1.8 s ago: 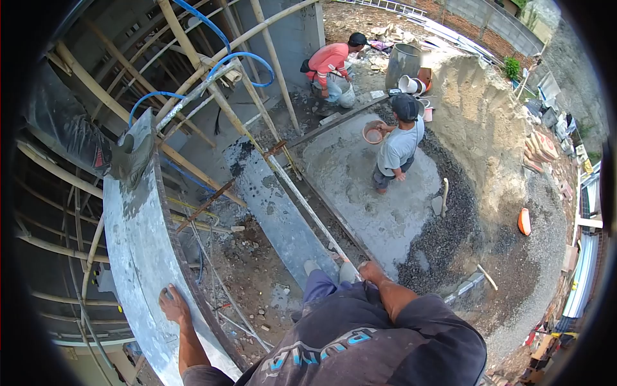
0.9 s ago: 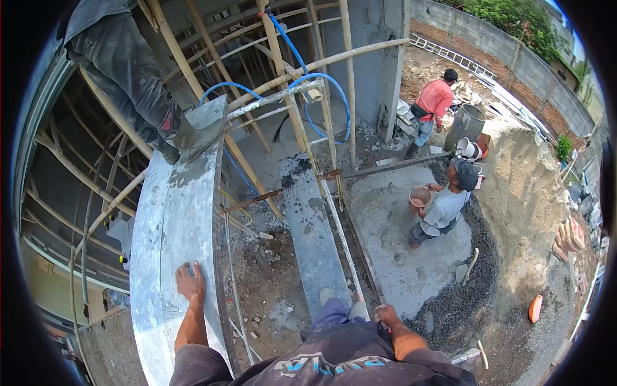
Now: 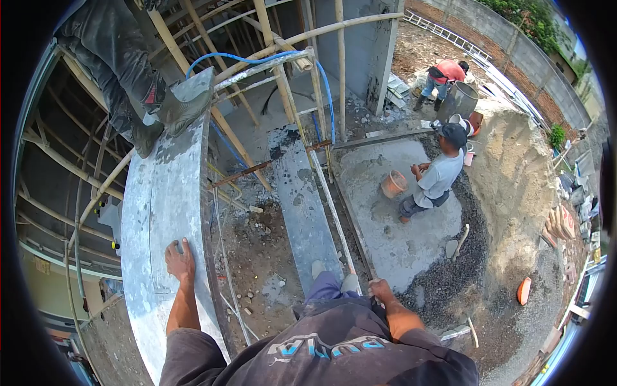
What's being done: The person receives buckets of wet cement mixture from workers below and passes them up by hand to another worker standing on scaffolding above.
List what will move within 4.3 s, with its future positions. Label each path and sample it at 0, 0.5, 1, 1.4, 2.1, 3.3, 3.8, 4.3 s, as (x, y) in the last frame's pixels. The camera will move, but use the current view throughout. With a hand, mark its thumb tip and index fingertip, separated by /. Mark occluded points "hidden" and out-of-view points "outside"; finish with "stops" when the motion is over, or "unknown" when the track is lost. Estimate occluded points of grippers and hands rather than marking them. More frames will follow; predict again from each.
left hand: (184, 242)/(175, 243) (184, 242)/(175, 243) (185, 241)/(176, 243) (185, 241)/(176, 243) (194, 234)/(182, 227) (365, 198)/(359, 192) (365, 201)/(359, 195) (376, 188)/(370, 179)
right hand: (370, 283)/(369, 284) (370, 284)/(370, 284) (370, 282)/(368, 284) (368, 283)/(366, 287) (356, 274)/(355, 277) (320, 241)/(319, 247) (324, 242)/(323, 247) (326, 247)/(325, 250)

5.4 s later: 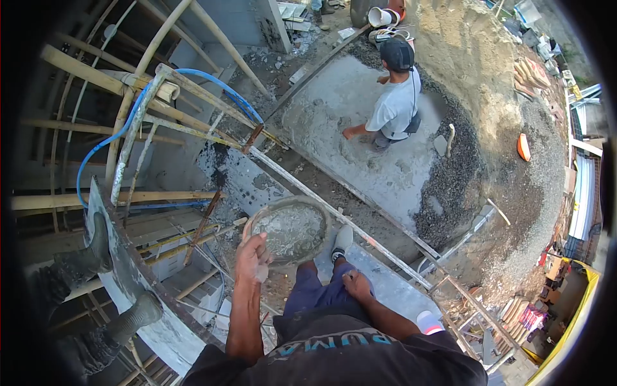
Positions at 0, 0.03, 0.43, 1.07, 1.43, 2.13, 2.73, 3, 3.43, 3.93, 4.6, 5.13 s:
orange plastic bucket: (288, 232) (283, 237) (169, 335) hidden hidden hidden hidden hidden hidden hidden hidden hidden
cement-coated pale bucket: hidden hidden hidden hidden (317, 83) (317, 83) (317, 83) (317, 83) (356, 187) (333, 211) (126, 248) hidden
left hand: (261, 235)/(261, 234) (249, 243)/(251, 239) (79, 355)/(89, 360) unknown
right hand: (345, 276)/(347, 277) (346, 274)/(348, 276) (375, 248)/(377, 253) (369, 257)/(368, 258) (390, 264)/(388, 266) (348, 253)/(348, 257) (348, 267)/(346, 269) (341, 278)/(341, 281) (343, 282)/(343, 286) (347, 285)/(348, 287) (381, 272)/(380, 278) (386, 275)/(383, 275)

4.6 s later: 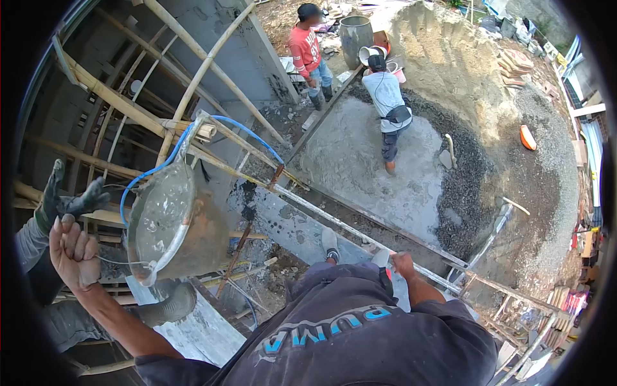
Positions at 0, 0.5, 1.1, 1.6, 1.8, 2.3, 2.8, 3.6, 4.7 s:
pink bucket with white rim: hidden hidden (337, 146) (337, 146) (337, 146) (337, 146) (341, 159) (257, 167) hidden
right hand: (393, 256)/(393, 262) (399, 259)/(397, 261) (417, 267)/(415, 269) (403, 258)/(402, 261) (387, 249)/(386, 253) (354, 272)/(356, 277) (358, 270)/(359, 274) (247, 242)/(241, 222) (225, 181)/(223, 164)

